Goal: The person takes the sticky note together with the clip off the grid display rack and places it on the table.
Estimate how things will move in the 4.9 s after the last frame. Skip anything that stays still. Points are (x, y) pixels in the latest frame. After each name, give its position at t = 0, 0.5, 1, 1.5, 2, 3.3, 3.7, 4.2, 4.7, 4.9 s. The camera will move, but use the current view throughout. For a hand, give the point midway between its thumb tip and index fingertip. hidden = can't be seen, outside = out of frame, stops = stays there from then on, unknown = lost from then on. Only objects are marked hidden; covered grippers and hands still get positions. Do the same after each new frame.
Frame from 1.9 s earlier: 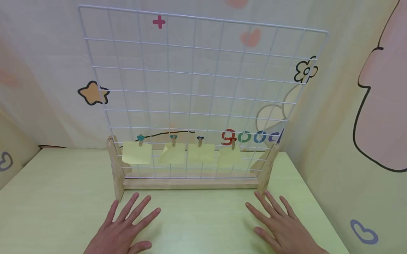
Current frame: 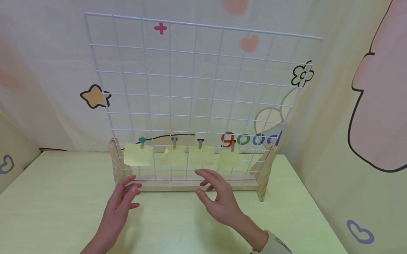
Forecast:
yellow sticky note: (138, 155) (138, 155) (138, 155) (138, 155) (132, 156) (134, 158) (133, 158) (138, 169) (138, 185) (137, 188)
wooden clip with teal star: (142, 142) (142, 142) (142, 142) (142, 142) (142, 141) (144, 139) (156, 139) (173, 151) (192, 167) (200, 172)
left hand: (144, 177) (139, 168) (140, 163) (141, 160) (143, 161) (139, 160) (136, 162) (137, 170) (135, 182) (132, 184)
right hand: (199, 178) (176, 163) (159, 151) (147, 139) (146, 138) (149, 136) (160, 137) (176, 151) (194, 163) (201, 168)

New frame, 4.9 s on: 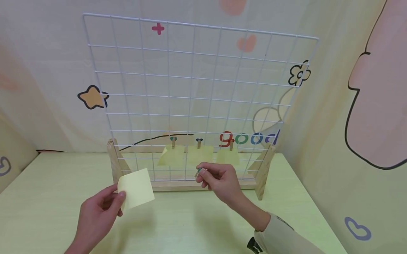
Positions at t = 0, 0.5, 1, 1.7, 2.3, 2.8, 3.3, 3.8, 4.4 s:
yellow sticky note: (137, 188) (134, 198) (132, 206) (128, 215) (129, 217) (130, 218) (131, 221) (134, 221) (136, 222)
wooden clip with teal star: (199, 171) (218, 182) (235, 190) (252, 200) (254, 202) (252, 204) stops
left hand: (132, 185) (128, 193) (128, 198) (126, 204) (126, 207) stops
right hand: (200, 168) (218, 178) (234, 185) (250, 193) (252, 196) stops

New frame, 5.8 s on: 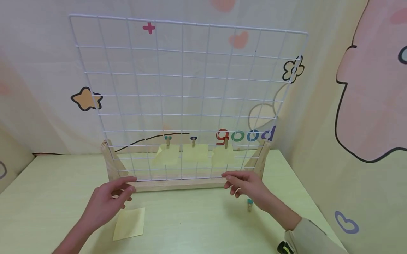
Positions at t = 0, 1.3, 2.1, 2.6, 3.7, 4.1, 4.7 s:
left hand: (143, 181) (163, 155) (167, 154) (167, 153) (166, 153) (165, 153) (165, 158)
right hand: (224, 174) (177, 144) (170, 136) (169, 138) (170, 136) (171, 136) (175, 138)

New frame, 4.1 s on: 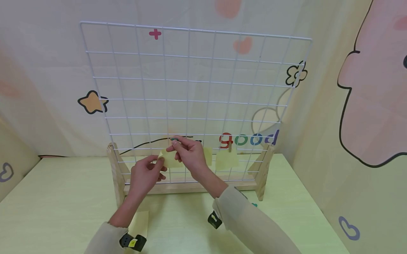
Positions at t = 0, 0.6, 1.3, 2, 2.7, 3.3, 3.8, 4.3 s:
yellow sticky note with curled corner: (170, 159) (171, 163) (173, 170) (172, 180) (173, 190) (174, 200) (173, 209) (171, 215)
wooden clip with light blue top: (174, 142) (178, 142) (197, 154) (216, 165) (233, 178) (232, 194) (234, 204) (235, 207)
left hand: (169, 156) (169, 161) (170, 171) (169, 180) (169, 189) (170, 198) (169, 208) (169, 209)
right hand: (176, 139) (180, 141) (199, 152) (217, 163) (231, 175) (232, 189) (233, 195) (234, 199)

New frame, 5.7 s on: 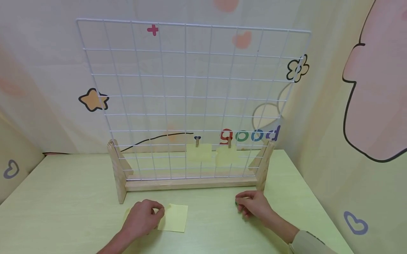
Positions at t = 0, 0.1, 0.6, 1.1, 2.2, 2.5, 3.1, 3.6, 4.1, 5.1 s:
yellow sticky note: (198, 153) (198, 153) (198, 153) (198, 153) (198, 153) (198, 153) (195, 155) (196, 157) (198, 156) (201, 176)
wooden clip with dark blue top: (197, 140) (197, 140) (197, 140) (197, 140) (197, 140) (197, 140) (198, 140) (199, 140) (198, 139) (225, 153)
left hand: (170, 205) (170, 204) (175, 195) (185, 185) (195, 164) (198, 161) (197, 161) (194, 161) (195, 162) (197, 180)
right hand: (236, 194) (236, 193) (232, 182) (224, 174) (205, 144) (200, 140) (199, 138) (199, 140) (199, 137) (223, 151)

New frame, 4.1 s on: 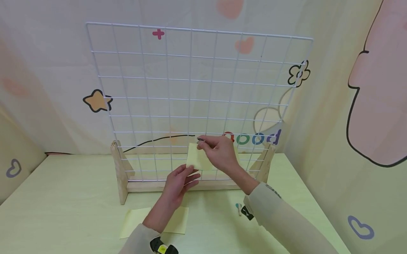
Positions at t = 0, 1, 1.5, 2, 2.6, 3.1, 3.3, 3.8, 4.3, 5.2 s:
yellow sticky note: (200, 158) (202, 178) (204, 193) (206, 206) (207, 214) (207, 217) stops
wooden clip with dark blue top: (200, 141) (226, 155) (235, 171) (243, 192) (249, 204) (249, 209) stops
left hand: (197, 163) (199, 182) (201, 196) (201, 209) (201, 215) (199, 217) (199, 217) (198, 215) (199, 211) (210, 179)
right hand: (201, 139) (225, 154) (235, 169) (242, 188) (247, 200) (247, 200) (247, 200) (246, 200) (247, 197) (245, 166)

